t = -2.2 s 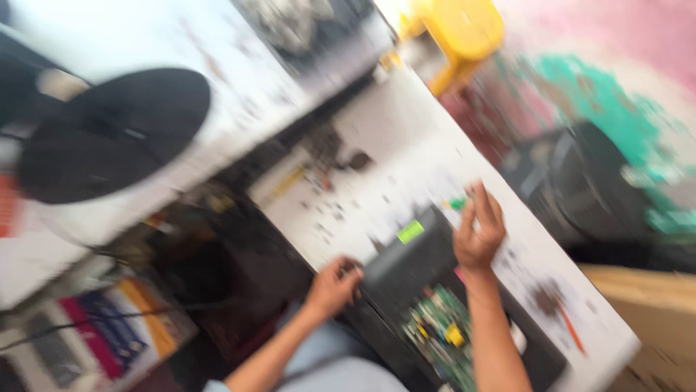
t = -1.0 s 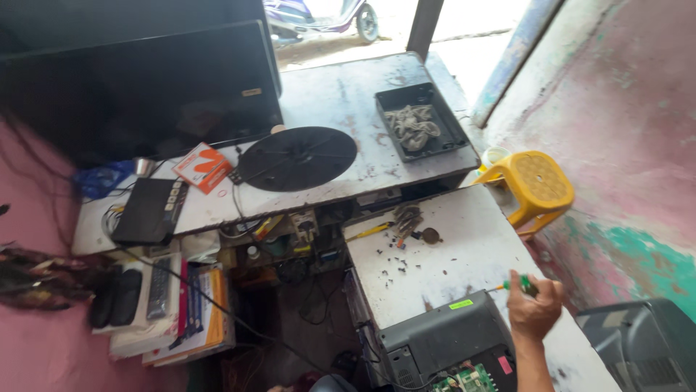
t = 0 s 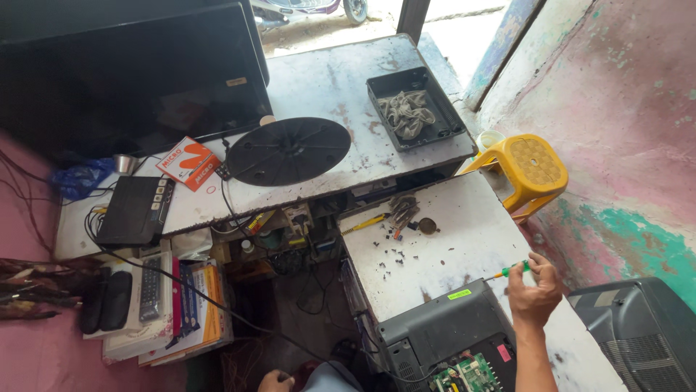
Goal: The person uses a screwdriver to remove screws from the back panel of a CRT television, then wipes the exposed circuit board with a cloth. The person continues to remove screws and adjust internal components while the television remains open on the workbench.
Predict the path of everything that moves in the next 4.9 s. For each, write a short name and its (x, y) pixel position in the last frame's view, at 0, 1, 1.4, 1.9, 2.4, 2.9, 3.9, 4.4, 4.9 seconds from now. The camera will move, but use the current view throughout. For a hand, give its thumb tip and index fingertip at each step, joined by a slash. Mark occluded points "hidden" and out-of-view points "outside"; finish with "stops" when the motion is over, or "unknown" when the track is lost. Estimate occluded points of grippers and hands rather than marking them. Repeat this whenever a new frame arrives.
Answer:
green-handled screwdriver: (509, 271) (486, 282) (488, 292) (492, 287) (492, 281) (506, 287) outside outside outside
left hand: (301, 372)/(295, 371) (319, 308)/(319, 304) (365, 288)/(367, 281) (370, 285)/(371, 280) (375, 291)/(375, 287) (378, 298)/(377, 297) outside outside outside
right hand: (517, 262)/(529, 275) (500, 272)/(511, 290) (501, 282)/(514, 302) (504, 281)/(512, 295) (503, 279)/(511, 292) (500, 283)/(520, 289) outside outside outside

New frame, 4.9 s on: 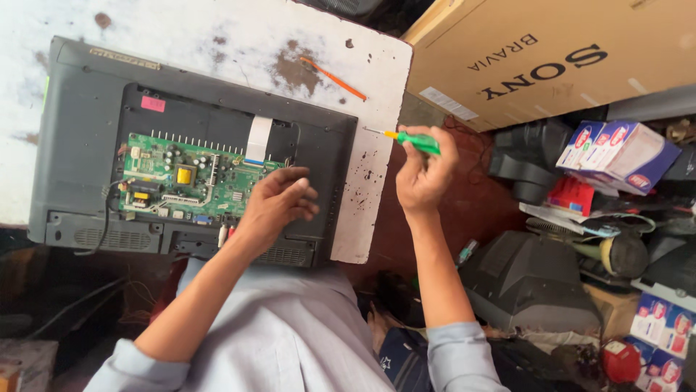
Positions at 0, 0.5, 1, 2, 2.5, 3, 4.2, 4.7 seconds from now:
green-handled screwdriver: (405, 138) (390, 120) (386, 114) (391, 113) (387, 113) (387, 114) (367, 113) (357, 120)
left hand: (302, 182)/(306, 170) (243, 197)/(252, 188) (239, 197)/(248, 189) outside outside outside outside (51, 191)/(58, 193)
right hand: (407, 142)/(434, 130) (391, 120)/(408, 103) (378, 113)/(398, 92) (412, 113)/(425, 119) (408, 113)/(411, 116) (404, 100)/(410, 108) (390, 104)/(399, 107) (376, 100)/(386, 121)

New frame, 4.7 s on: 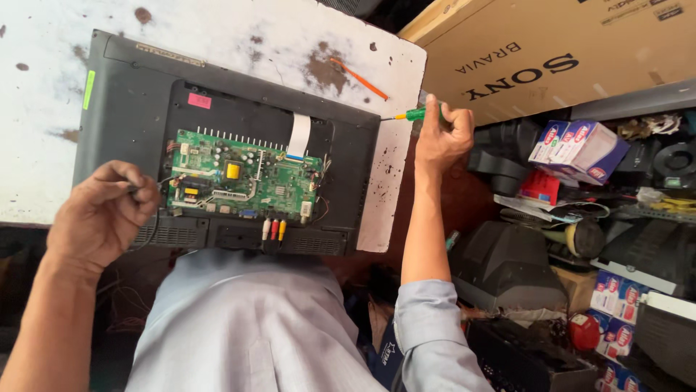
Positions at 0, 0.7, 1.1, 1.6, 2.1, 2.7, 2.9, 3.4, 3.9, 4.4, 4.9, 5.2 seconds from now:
green-handled screwdriver: (414, 114) (427, 108) (428, 102) (428, 103) (427, 108) (431, 99) (437, 96) (471, 219) (459, 238) (456, 234) (450, 187) (441, 185)
left hand: (123, 184)/(132, 186) (237, 184)/(247, 196) (264, 207)/(272, 203) (263, 220)/(270, 216) (252, 250)/(259, 245) (254, 279)/(258, 273) (290, 284)/(294, 277) (377, 225)/(381, 222) (376, 216)/(379, 212) (374, 229)/(378, 219) (356, 249)/(363, 239) (344, 253)/(354, 251)
right hand: (434, 96)/(443, 116) (442, 86)/(453, 105) (436, 85)/(451, 102) (446, 86)/(456, 107) (446, 90)/(457, 113) (443, 86)/(462, 91) (441, 87)/(481, 76) (483, 212)/(521, 190) (468, 235)/(504, 226) (468, 233)/(502, 216) (452, 187)/(479, 177) (441, 182)/(466, 172)

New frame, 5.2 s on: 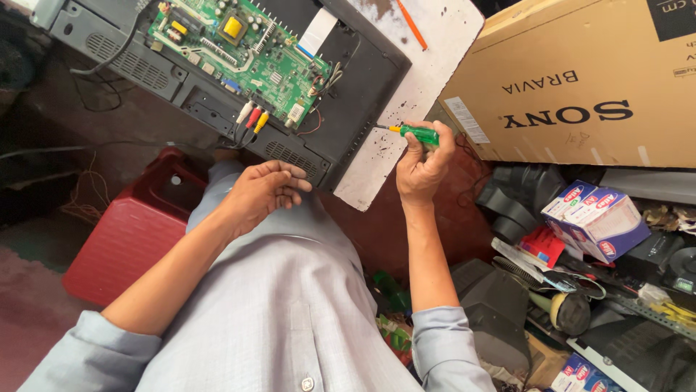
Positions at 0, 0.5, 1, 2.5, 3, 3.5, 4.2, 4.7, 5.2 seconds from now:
green-handled screwdriver: (408, 131) (409, 130) (409, 123) (400, 118) (402, 120) (400, 121) (405, 118) stops
left hand: (288, 173)/(300, 176) (282, 167)/(289, 179) (283, 166)/(285, 181) (273, 178)/(277, 182) stops
right hand: (411, 132)/(437, 122) (410, 130)/(437, 120) (405, 126)/(437, 106) (411, 106)/(427, 127) (411, 108)/(428, 127) (412, 105)/(428, 126) (416, 102)/(432, 122) stops

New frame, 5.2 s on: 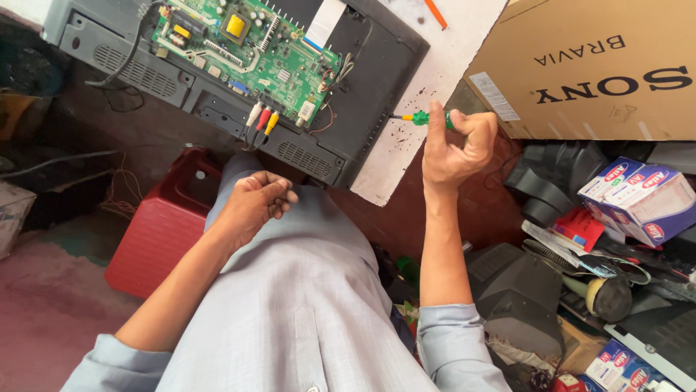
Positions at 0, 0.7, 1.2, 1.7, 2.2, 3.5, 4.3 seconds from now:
green-handled screwdriver: (421, 118) (418, 121) (423, 121) (440, 118) (420, 207) (374, 204) (359, 204)
left hand: (284, 180)/(287, 185) (287, 181)/(290, 187) (292, 180)/(295, 184) (318, 189)/(325, 187) (347, 197)/(353, 196) (297, 210)/(309, 204) (300, 201)/(307, 201)
right hand: (433, 105)/(451, 124) (434, 112)/(447, 125) (436, 116)/(448, 131) (441, 111)/(486, 104) (429, 205)/(477, 196) (375, 207)/(396, 204) (359, 208)/(373, 199)

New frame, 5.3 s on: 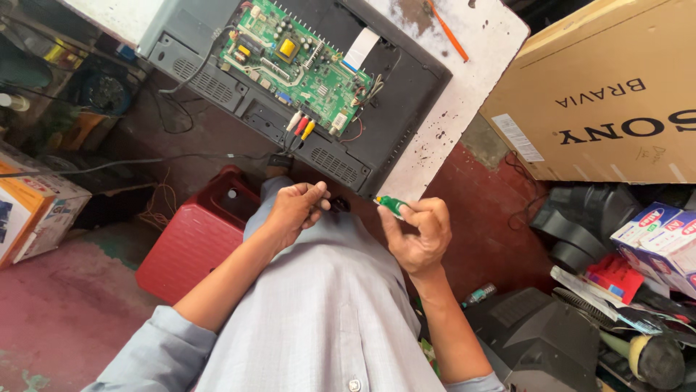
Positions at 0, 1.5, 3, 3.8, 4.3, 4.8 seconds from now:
green-handled screwdriver: (391, 204) (385, 205) (387, 201) (377, 205) (383, 212) (388, 209)
left hand: (322, 183)/(325, 196) (329, 192)/(331, 201) (323, 196)/(328, 199) stops
right hand: (382, 207)/(404, 215) (381, 211)/(399, 218) (384, 207)/(402, 213) (376, 209)/(392, 219) (384, 207)/(400, 223) (388, 212)/(417, 203)

